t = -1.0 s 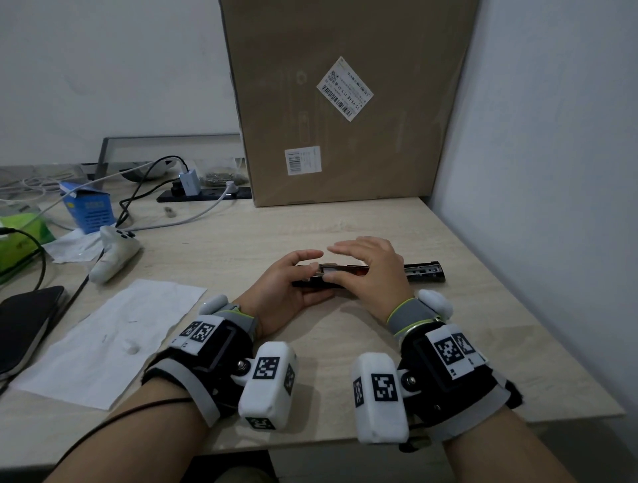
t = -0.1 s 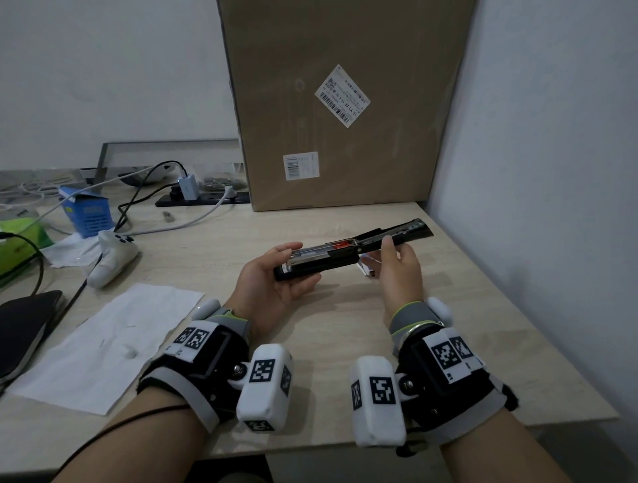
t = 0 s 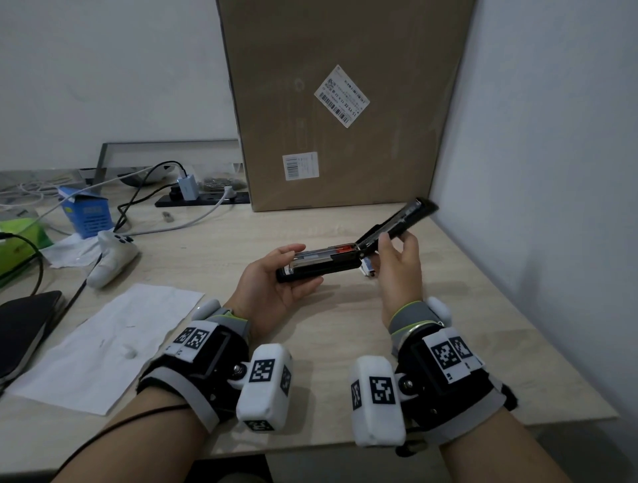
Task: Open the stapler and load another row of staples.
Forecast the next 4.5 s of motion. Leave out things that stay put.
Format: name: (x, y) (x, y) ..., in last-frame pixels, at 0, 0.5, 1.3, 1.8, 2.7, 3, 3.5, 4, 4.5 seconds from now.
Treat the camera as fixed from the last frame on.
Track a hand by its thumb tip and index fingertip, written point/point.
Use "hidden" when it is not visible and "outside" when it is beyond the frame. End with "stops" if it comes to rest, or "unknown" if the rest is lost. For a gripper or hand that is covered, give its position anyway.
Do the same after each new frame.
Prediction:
black stapler: (354, 254) (325, 257) (319, 270) (370, 230) (409, 251) (408, 253) (406, 249) stops
small staple box: hidden hidden hidden (295, 285) (296, 282) (296, 283) (326, 270) hidden hidden
left hand: (297, 256)/(308, 248) (289, 239)/(319, 247) (285, 249)/(301, 259) (273, 255)/(274, 244) (300, 290)/(301, 264) (304, 294)/(300, 262) (334, 281)/(323, 250) (370, 272)/(358, 244) (375, 267)/(360, 235)
right hand: (383, 234)/(384, 229) (337, 256)/(335, 233) (325, 269)/(321, 250) (374, 238)/(379, 232) (413, 264)/(429, 255) (424, 261)/(415, 240) (413, 256)/(405, 239) (422, 259)/(411, 238) (420, 258)/(410, 237)

